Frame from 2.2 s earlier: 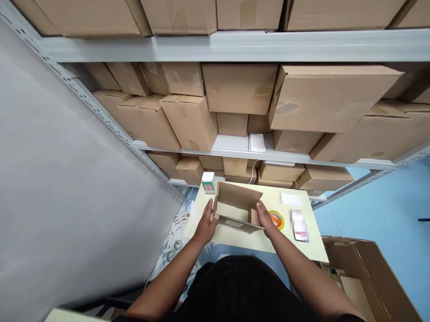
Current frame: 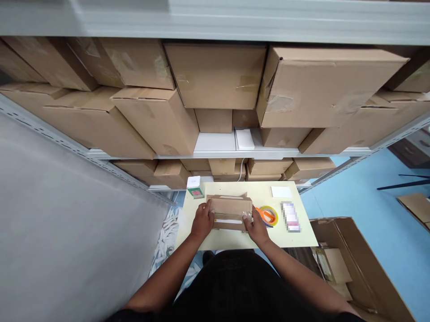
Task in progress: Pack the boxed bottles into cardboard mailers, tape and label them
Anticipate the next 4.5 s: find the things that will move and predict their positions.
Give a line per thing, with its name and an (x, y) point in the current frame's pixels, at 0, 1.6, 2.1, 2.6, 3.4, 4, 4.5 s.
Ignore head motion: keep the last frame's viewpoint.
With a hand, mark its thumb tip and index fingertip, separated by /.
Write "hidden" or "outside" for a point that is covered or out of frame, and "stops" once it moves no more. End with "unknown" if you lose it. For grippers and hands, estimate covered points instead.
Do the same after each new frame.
left hand: (212, 211)/(211, 200) (210, 220)/(209, 208) (208, 217)/(206, 205) (206, 213)/(200, 202) (210, 211)/(203, 199) (211, 211)/(204, 202) (214, 209)/(208, 200)

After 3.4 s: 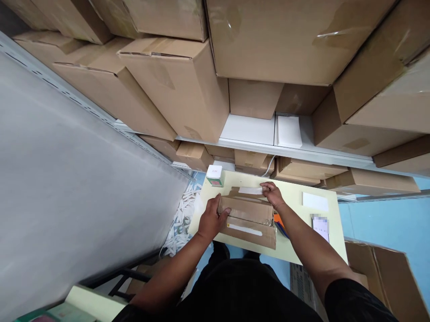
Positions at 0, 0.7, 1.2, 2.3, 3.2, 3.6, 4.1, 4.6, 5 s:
small brown cardboard mailer box: (247, 218) (247, 219) (250, 222) (250, 239) stops
orange and blue tape dispenser: (279, 224) (286, 223) (298, 236) (263, 226) (265, 223) (257, 220) (255, 219) (263, 221) (262, 220)
left hand: (227, 209)/(221, 194) (227, 208)/(222, 196) (231, 207)/(226, 194) (247, 212)/(247, 217) (238, 222)/(245, 219) (243, 205)/(248, 213) (242, 206)/(245, 211) (220, 207)/(222, 212) (228, 213)/(228, 211)
right hand: (263, 193)/(260, 186) (281, 232)/(285, 224) (301, 239)/(305, 229) (269, 224)/(265, 220) (270, 221)/(266, 217) (264, 216)/(260, 214) (261, 214)/(259, 214) (268, 217)/(267, 214) (267, 217)/(267, 214)

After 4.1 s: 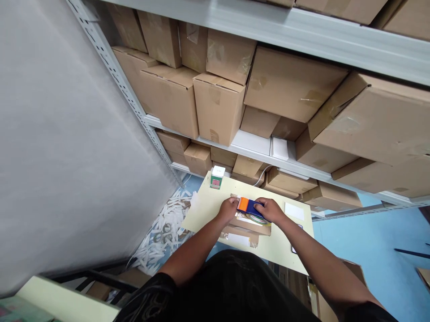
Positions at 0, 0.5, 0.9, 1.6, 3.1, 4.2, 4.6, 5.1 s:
small brown cardboard mailer box: (245, 225) (245, 225) (245, 225) (249, 222) (250, 219) (249, 214) (251, 214) (251, 219)
orange and blue tape dispenser: (251, 208) (256, 212) (255, 212) (261, 214) (276, 228) stops
left hand: (240, 199)/(241, 204) (218, 201)/(220, 207) (224, 209)/(224, 208) (237, 216)/(237, 202) (232, 209)/(228, 198) (225, 214)/(226, 214) (233, 198)/(234, 202) (223, 211)/(228, 216)
right hand: (255, 205)/(253, 207) (260, 209)/(259, 208) (259, 209)/(258, 208) (264, 209)/(266, 211) (273, 230)/(274, 225) unknown

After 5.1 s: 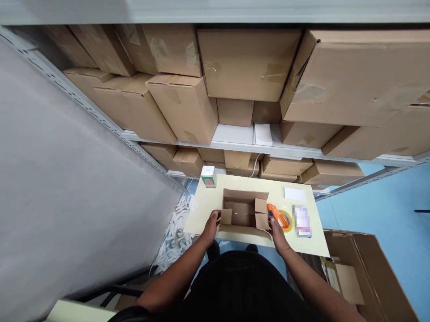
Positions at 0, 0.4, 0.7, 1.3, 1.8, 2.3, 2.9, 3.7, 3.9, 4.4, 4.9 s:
small brown cardboard mailer box: (245, 213) (244, 216) (244, 217) (243, 235) outside outside outside outside outside outside outside
left hand: (216, 211)/(224, 213) (232, 229)/(223, 206) (232, 225)/(221, 207) (220, 256)/(214, 246) outside unknown
right hand: (273, 217)/(264, 216) (256, 230)/(262, 211) (257, 227)/(266, 210) (261, 221)/(261, 217) outside/(216, 310) outside outside outside outside outside outside

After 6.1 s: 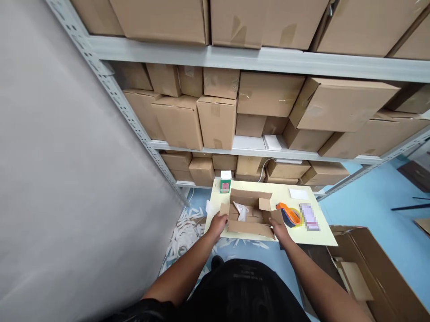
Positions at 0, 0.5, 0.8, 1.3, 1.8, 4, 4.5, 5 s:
small brown cardboard mailer box: (249, 213) (250, 212) (250, 212) (250, 207) (247, 212) (252, 217) (255, 225) hidden
green and white bottle box: (225, 182) (226, 179) (225, 180) (223, 180) (218, 176) (248, 215) (253, 223) hidden
left hand: (230, 214)/(231, 211) (229, 179)/(224, 172) (233, 175)/(225, 172) (225, 174)/(219, 170) (209, 171)/(202, 173) (235, 217)/(233, 220) (240, 235)/(236, 231) unknown

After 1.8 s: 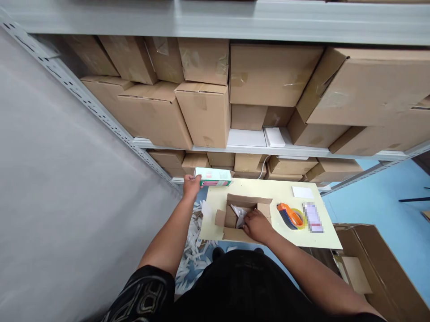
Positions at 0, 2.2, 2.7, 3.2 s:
small brown cardboard mailer box: (245, 219) (251, 223) (254, 231) hidden
green and white bottle box: (213, 177) (246, 221) (251, 230) hidden
left hand: (201, 175)/(194, 177) (231, 224)/(230, 226) (236, 245)/(233, 239) unknown
right hand: (244, 227)/(246, 223) (278, 229)/(270, 228) (273, 229)/(267, 223) unknown

